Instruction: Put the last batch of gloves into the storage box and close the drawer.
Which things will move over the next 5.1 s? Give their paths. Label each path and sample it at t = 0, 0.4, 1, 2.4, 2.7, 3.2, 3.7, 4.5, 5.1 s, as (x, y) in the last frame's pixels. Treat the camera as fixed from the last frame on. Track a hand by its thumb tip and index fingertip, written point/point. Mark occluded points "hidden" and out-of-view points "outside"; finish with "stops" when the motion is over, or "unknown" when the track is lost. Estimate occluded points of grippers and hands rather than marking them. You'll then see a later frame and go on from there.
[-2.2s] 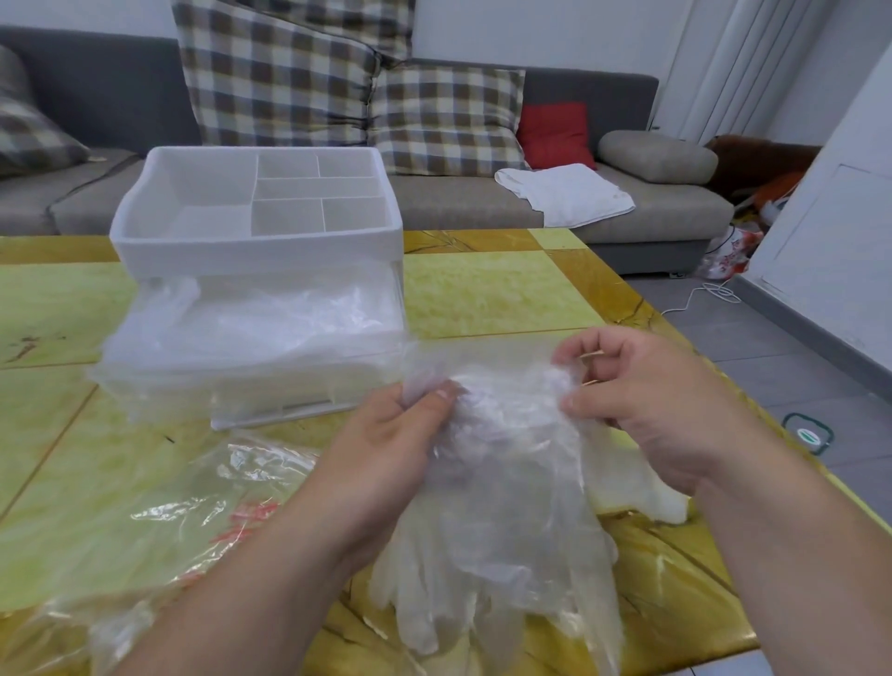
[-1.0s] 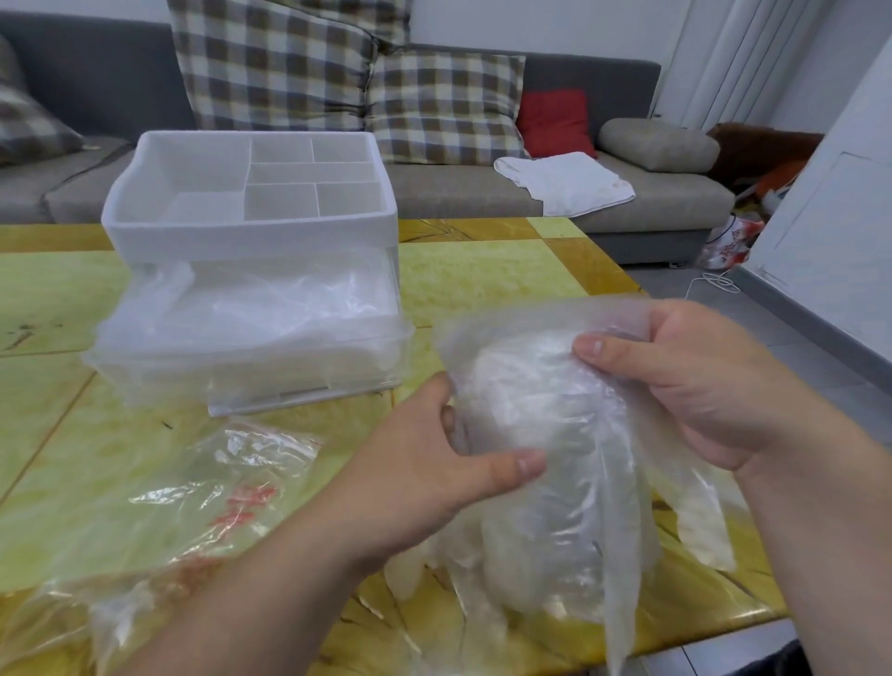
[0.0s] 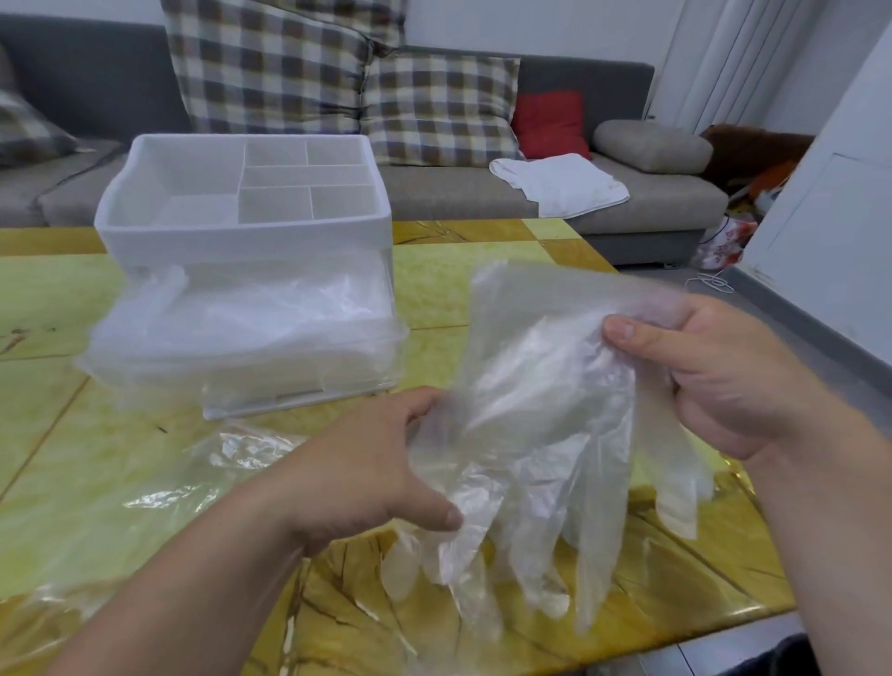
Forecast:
bunch of clear plastic gloves: (555, 418) (509, 482) (395, 484) (479, 509) (486, 508) (477, 504) (477, 504) (350, 416) (278, 454)
single clear plastic glove: (453, 599) (453, 599) (453, 599) hidden (528, 492) hidden hidden hidden hidden
left hand: (472, 527)/(468, 411) (489, 413)/(501, 391) (385, 360)/(409, 396) (446, 413)/(469, 435) (477, 412)/(479, 423) (449, 405)/(479, 423) (443, 354)/(493, 393) (327, 265)/(355, 273) (160, 318)/(173, 188)
right hand: (612, 326)/(577, 326) (554, 381)/(509, 363) (579, 426)/(565, 420) (750, 329)/(697, 285) (523, 419)/(532, 407) (509, 426)/(538, 430) (517, 429)/(540, 419) (451, 415)/(433, 346) (329, 345)/(306, 331)

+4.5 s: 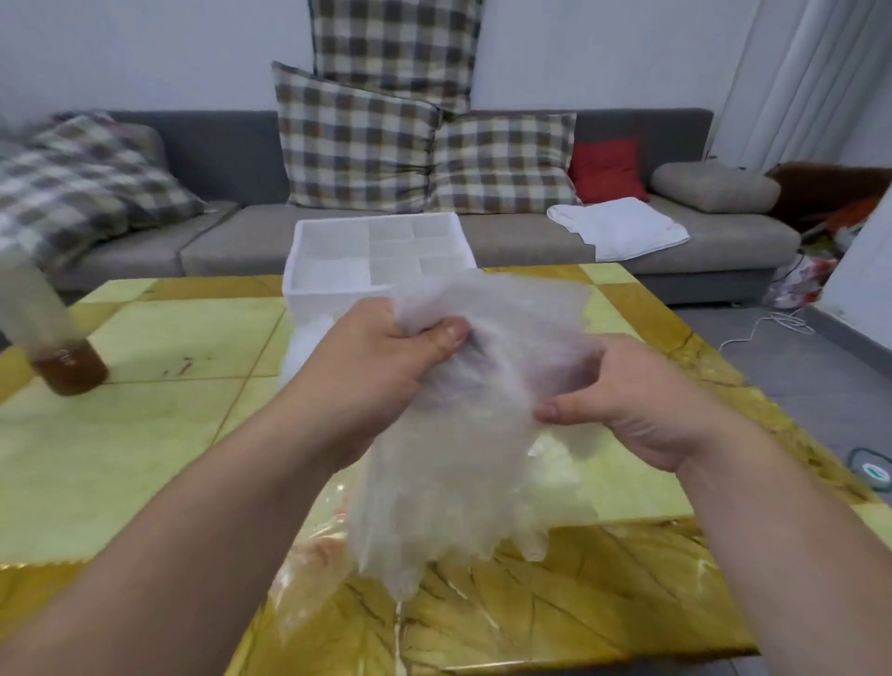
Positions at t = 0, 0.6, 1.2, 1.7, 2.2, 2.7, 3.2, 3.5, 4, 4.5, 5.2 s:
bunch of clear plastic gloves: (467, 425) (419, 446) (443, 286) (392, 328) (364, 336) (392, 366) (394, 360) (401, 348) (409, 344) (398, 344) (380, 329)
translucent plastic drawer: (295, 365) (295, 365) (295, 365) (295, 365) (295, 365) (295, 365) (295, 365) (295, 365) (295, 365) (295, 365) (335, 368)
left hand: (460, 327)/(477, 332) (374, 359)/(360, 276) (370, 237)/(364, 258) (337, 303)/(335, 311) (300, 315)/(305, 335) (354, 351)/(370, 349) (365, 374)/(387, 322) (411, 374)/(392, 322) (407, 364)/(387, 322) (365, 339)/(368, 319) (329, 408)/(317, 392)
right hand: (534, 430)/(520, 380) (451, 377)/(435, 367) (497, 148)/(473, 105) (413, 330)/(421, 349) (415, 356)/(399, 361) (409, 368)/(396, 374) (406, 369)/(402, 331) (422, 356)/(410, 345) (420, 330)/(429, 346) (471, 373)/(449, 384) (460, 380)/(454, 390)

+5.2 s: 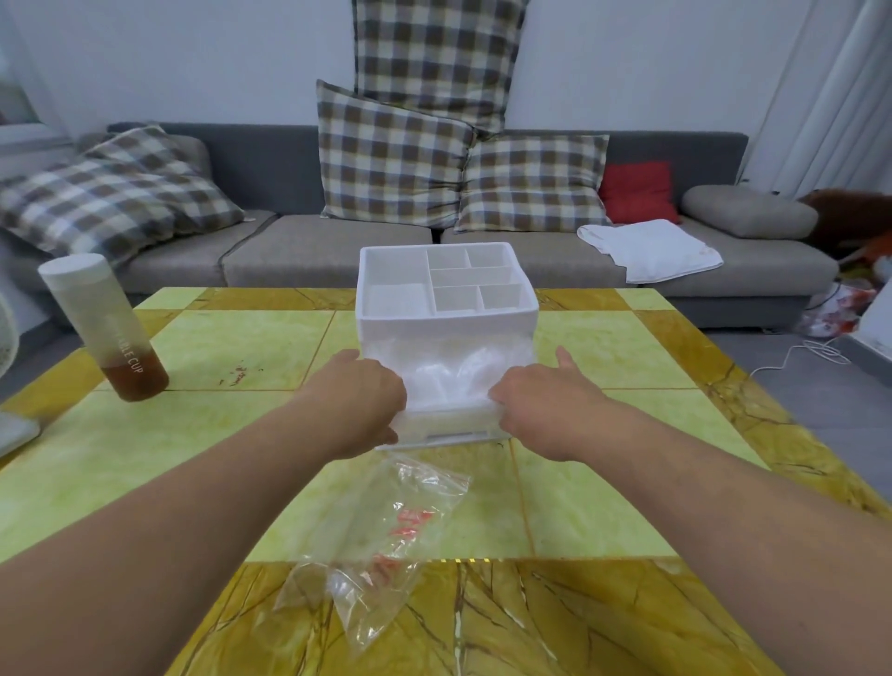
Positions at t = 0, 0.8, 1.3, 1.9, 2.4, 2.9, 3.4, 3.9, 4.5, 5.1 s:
translucent plastic drawer: (446, 411) (452, 371) (453, 366) (446, 360) (403, 356) (487, 349) (453, 358) (457, 350) (446, 355) (439, 364)
left hand: (394, 431)/(382, 414) (410, 376)/(384, 385) (413, 367)/(388, 380) (470, 379)/(502, 350) (464, 361)/(487, 351) (456, 361)/(475, 348) (415, 371)/(414, 372) (390, 379)/(412, 379) (398, 335)/(399, 311) (376, 331)/(391, 326)
right hand: (521, 410)/(514, 419) (520, 382)/(499, 373) (514, 378)/(489, 362) (528, 368)/(500, 372) (518, 376)/(489, 355) (539, 355)/(511, 337) (520, 372)/(500, 366) (503, 337)/(511, 357) (517, 357)/(497, 345) (492, 382)/(484, 379)

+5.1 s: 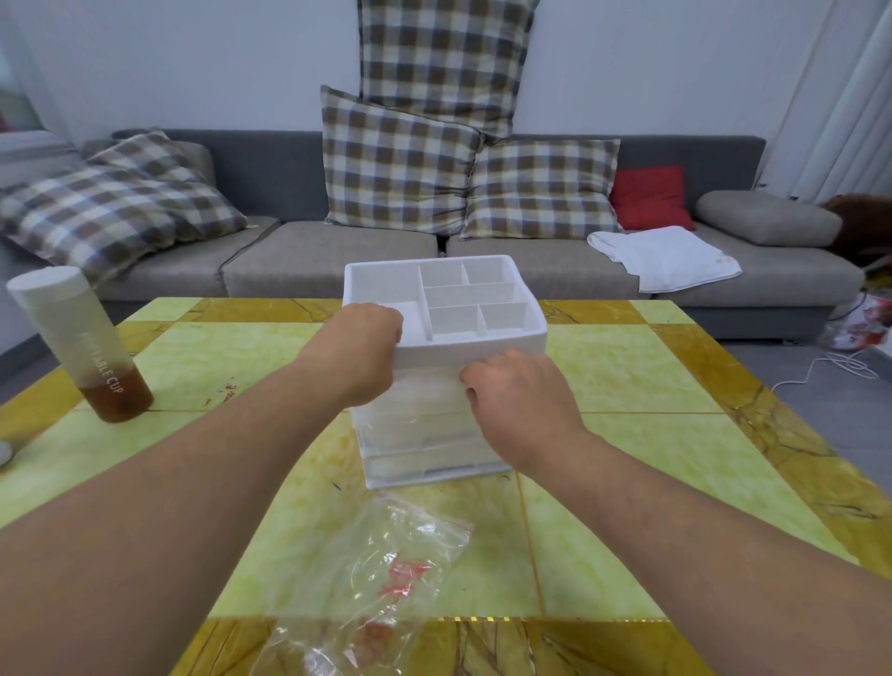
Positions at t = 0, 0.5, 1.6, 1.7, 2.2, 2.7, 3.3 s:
clear plastic bag with red print: (383, 588) (383, 588) (383, 588) (383, 588) (554, 606) outside outside
left hand: (367, 356)/(383, 351) (382, 378)/(381, 355) (378, 379)/(341, 344) (337, 420)/(308, 413) (504, 610)/(501, 596) outside outside
right hand: (497, 413)/(488, 411) (502, 427)/(493, 418) (478, 488)/(497, 513) (445, 517)/(488, 550) (616, 538)/(618, 523) outside outside

